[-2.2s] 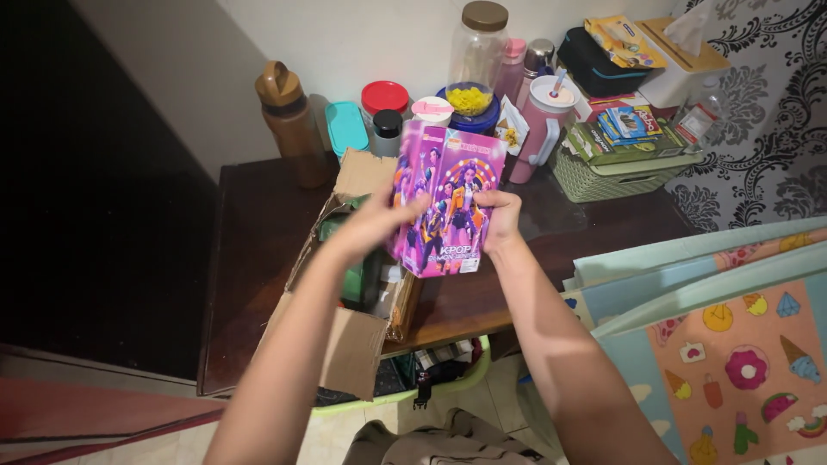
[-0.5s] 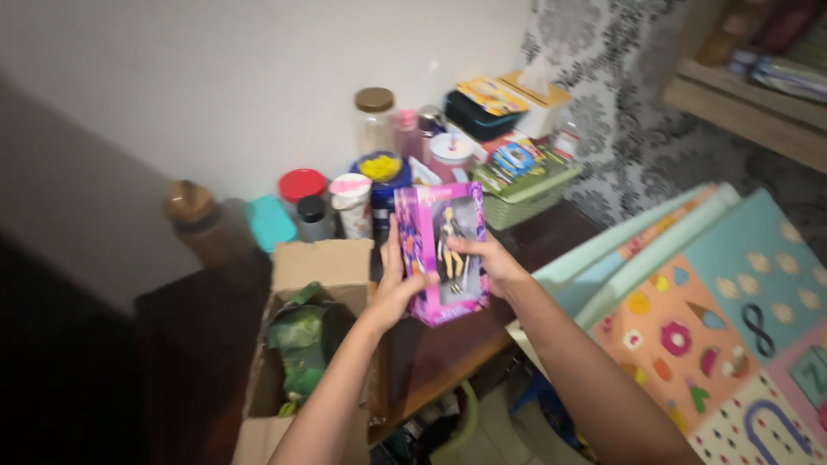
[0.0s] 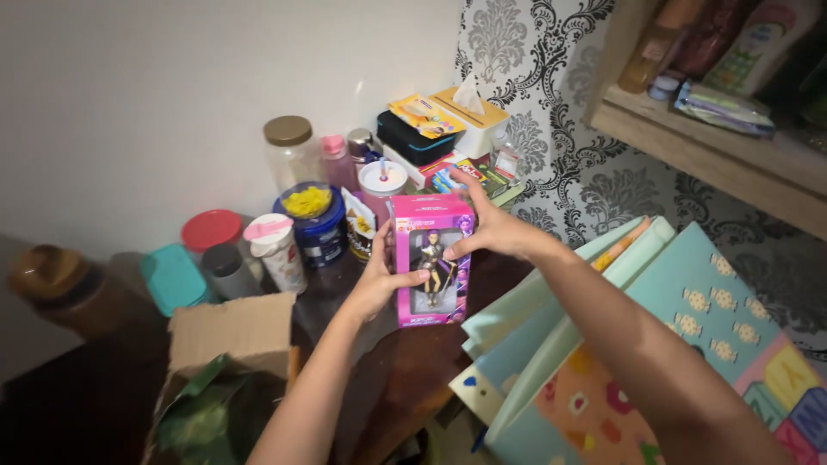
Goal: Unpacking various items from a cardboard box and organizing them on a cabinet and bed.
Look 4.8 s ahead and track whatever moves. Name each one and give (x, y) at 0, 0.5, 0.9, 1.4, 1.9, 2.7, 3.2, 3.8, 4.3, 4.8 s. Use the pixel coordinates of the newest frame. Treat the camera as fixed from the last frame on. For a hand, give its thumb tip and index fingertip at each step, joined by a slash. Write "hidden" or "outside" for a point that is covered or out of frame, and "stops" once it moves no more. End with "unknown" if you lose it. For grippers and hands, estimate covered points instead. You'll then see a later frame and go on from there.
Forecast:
pink doll boxes: (432, 258) (469, 199) (427, 120) (439, 92) (425, 104) (412, 104) (412, 104) hidden hidden hidden
open cardboard box with green packet inside: (226, 394) (226, 394) (226, 394) (226, 394) (226, 394) (226, 394) (226, 394) (222, 462) outside outside
left hand: (426, 276)/(393, 218) (467, 231)/(436, 166) (424, 112)/(418, 131) (453, 109)/(424, 112) (446, 140)/(423, 129) (341, 128)/(327, 99) (106, 312)/(47, 275) outside outside unknown
right hand: (449, 256)/(448, 174) (494, 208)/(471, 147) (470, 131)/(469, 138) (459, 100)/(450, 109) (453, 99)/(441, 123) (328, 104)/(337, 79) (121, 282)/(115, 243) (193, 449)/(177, 400) outside unknown

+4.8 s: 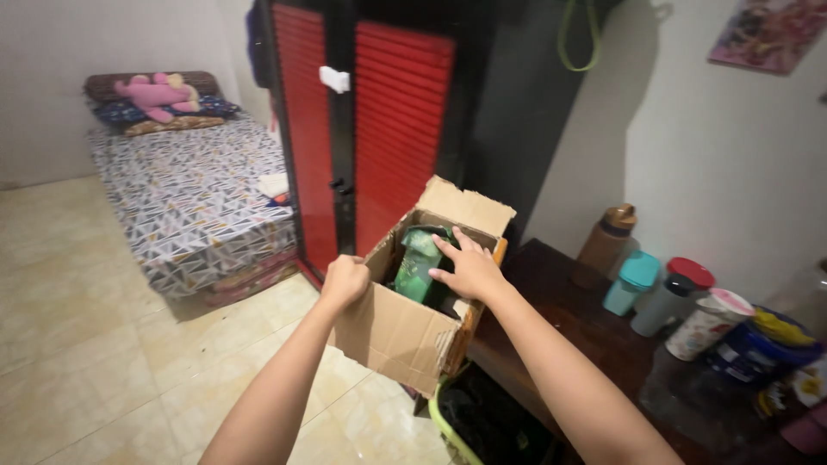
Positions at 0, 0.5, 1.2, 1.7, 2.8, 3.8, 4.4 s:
open cardboard box with green packet inside: (424, 284) (301, 246) (238, 199) (168, 186) (231, 210) (252, 207) (240, 178)
left hand: (358, 269)/(366, 261) (213, 232)/(225, 231) (156, 186)/(168, 187) (102, 178)/(109, 176) (192, 199)/(195, 206) (215, 200)/(219, 195) (202, 163)/(203, 159)
right hand: (431, 273)/(433, 235) (289, 235)/(302, 205) (225, 185)/(226, 160) (167, 168)/(176, 150) (231, 183)/(229, 174) (232, 204)/(242, 199) (220, 167)/(218, 155)

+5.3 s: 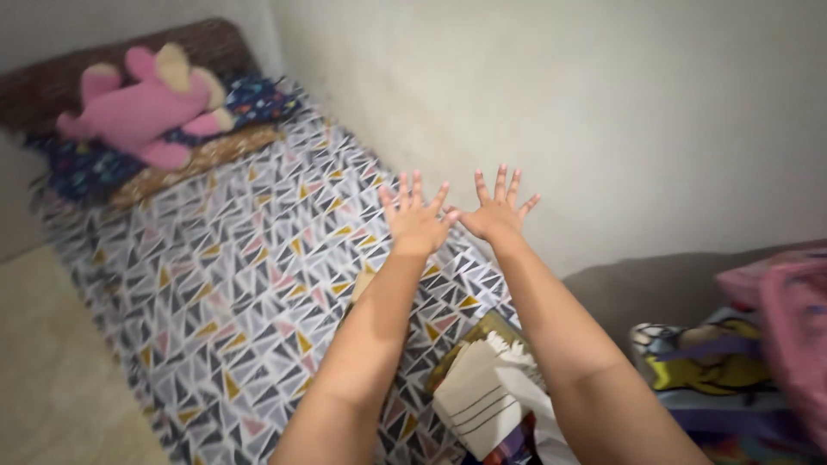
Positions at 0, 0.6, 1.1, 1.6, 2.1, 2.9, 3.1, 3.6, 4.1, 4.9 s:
left hand: (454, 215)/(443, 185) (643, 103)/(653, 58) outside unknown
right hand: (449, 211)/(477, 174) (675, 92)/(770, 55) outside unknown

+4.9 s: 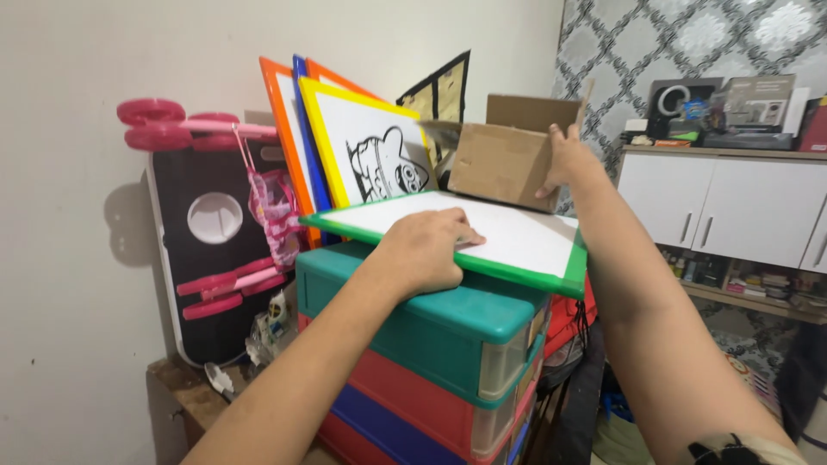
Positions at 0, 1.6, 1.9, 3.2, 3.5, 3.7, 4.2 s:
green-framed whiteboard: (452, 235) (444, 233) (454, 243) hidden hidden (350, 189) (330, 153)
cardboard box with red fragile tape: (510, 158) (598, 141) (627, 173) (622, 182) (531, 205) (512, 213) (468, 201)
left hand: (448, 264)/(478, 246) (451, 251)/(477, 229) (467, 255)/(515, 209) unknown
right hand: (544, 200)/(556, 128) (680, 126)/(657, 110) (715, 161)/(706, 137) (719, 178)/(738, 150) (661, 187)/(671, 162) (631, 188)/(608, 149) (582, 195)/(598, 94)

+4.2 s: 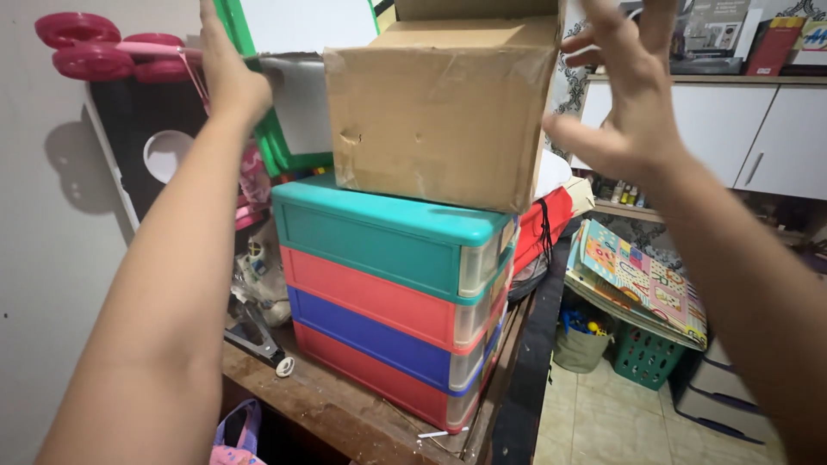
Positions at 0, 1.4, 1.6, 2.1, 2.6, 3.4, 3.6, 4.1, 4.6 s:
green-framed whiteboard: (295, 71) (282, 32) outside stops
cardboard box with red fragile tape: (439, 119) (430, 106) (438, 104) (438, 102) (428, 110) (404, 127) (399, 126) (407, 121) (396, 120)
left hand: (268, 77)/outside (276, 121)/(217, 70) (206, 56)/(173, 38) (409, 56)/(386, 44) outside (374, 7)/(375, 13) outside outside/(349, 13) (324, 4)/(342, 22)
right hand: (546, 107)/outside outside outside (558, 97)/(525, 99) (566, 79)/(553, 90) (516, 13)/(486, 28) (515, 12)/(487, 57) (513, 9)/(494, 62) (415, 21)/(422, 46)

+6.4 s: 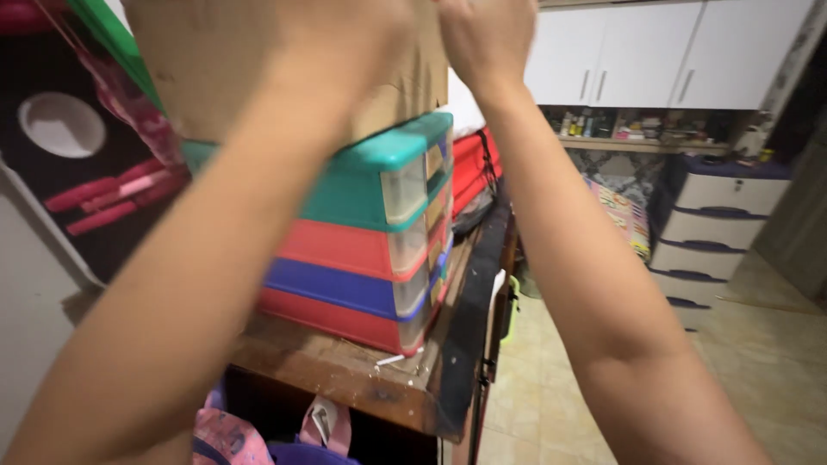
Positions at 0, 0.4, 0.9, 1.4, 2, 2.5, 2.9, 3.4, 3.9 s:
cardboard box with red fragile tape: (278, 65) (301, 70) stops
left hand: (411, 11)/outside (548, 91)/(571, 37) (562, 130)/(567, 81) (485, 216)/(473, 186) (488, 219)/(473, 193) (490, 219)/(473, 192) (490, 219)/(474, 192) (489, 220)/(472, 192) (489, 220)/(479, 194)
right hand: outside/(460, 6) (551, 88)/(567, 63) (567, 130)/(573, 92) (532, 211)/(525, 175) (471, 155)/(486, 148) (505, 163)/(514, 152) (477, 171)/(479, 165) (486, 163)/(494, 146) (489, 157)/(490, 146)

